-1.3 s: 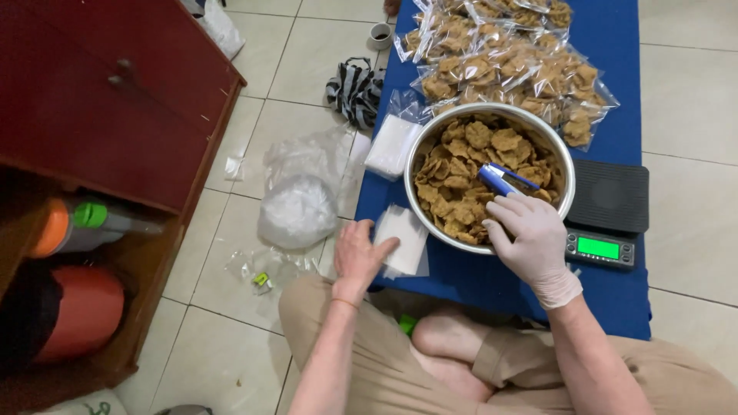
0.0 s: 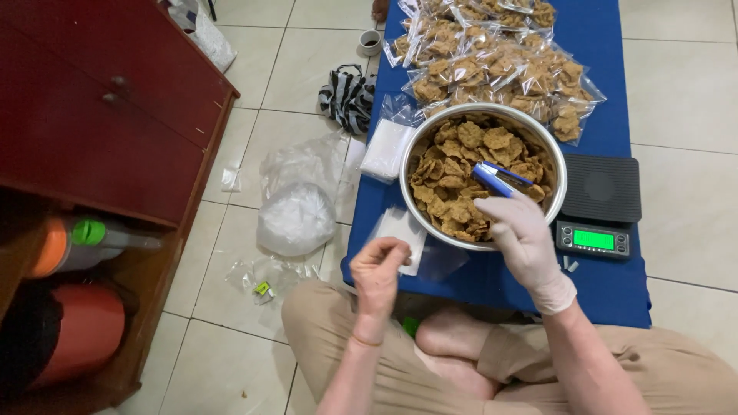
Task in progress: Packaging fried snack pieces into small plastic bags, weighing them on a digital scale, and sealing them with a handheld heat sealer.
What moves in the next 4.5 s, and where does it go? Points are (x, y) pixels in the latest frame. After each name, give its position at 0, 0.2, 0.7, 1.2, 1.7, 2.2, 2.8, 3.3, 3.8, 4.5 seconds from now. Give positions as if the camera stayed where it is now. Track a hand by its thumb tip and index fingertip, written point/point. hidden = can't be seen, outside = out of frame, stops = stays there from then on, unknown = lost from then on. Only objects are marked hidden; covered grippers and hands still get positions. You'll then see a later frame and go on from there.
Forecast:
small clear plastic bag: (429, 254) (455, 247) (462, 255) (476, 211) (470, 234) (491, 237) (450, 186) (452, 177) (452, 176) (461, 183)
left hand: (407, 246)/(407, 247) (439, 241)/(439, 236) (440, 245)/(441, 252) (448, 228)/(447, 232) (482, 243)/(477, 244) (484, 229)/(475, 243) (442, 171)/(447, 183) (441, 163)/(443, 175) (447, 166)/(446, 179) (464, 179)/(458, 189)
right hand: (486, 226)/(476, 203) (462, 239)/(458, 224) (475, 254)/(468, 243) (506, 216)/(511, 201) (482, 243)/(476, 238) (503, 231)/(498, 231) (486, 187)/(475, 176) (462, 218)/(468, 202) (485, 185)/(485, 173) (479, 178)/(473, 164)

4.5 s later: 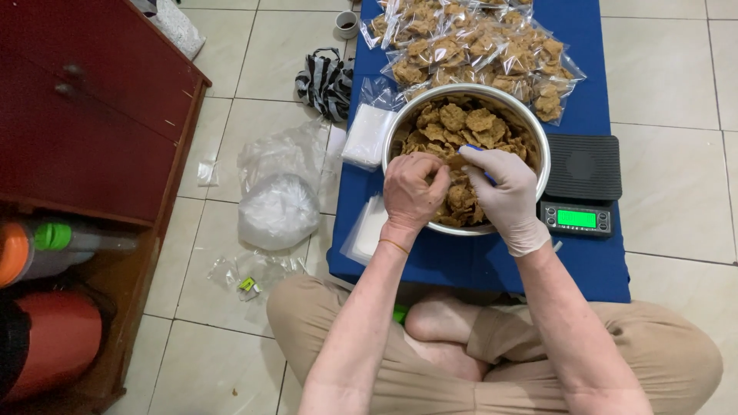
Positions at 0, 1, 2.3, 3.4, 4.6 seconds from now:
small clear plastic bag: (445, 171) (445, 173) (420, 146) (424, 155) (450, 160)
fried snack piece: (457, 164) (433, 171) (424, 161) (412, 166) (438, 168)
left hand: (448, 167)/(442, 177) (452, 173)/(444, 156) (424, 151)/(411, 138) (437, 170)/(414, 146) (452, 176)/(437, 159)
right hand: (462, 165)/(456, 150) (465, 170)/(462, 162) (436, 169)/(444, 158) (429, 173)/(430, 166) (478, 136)/(490, 120)

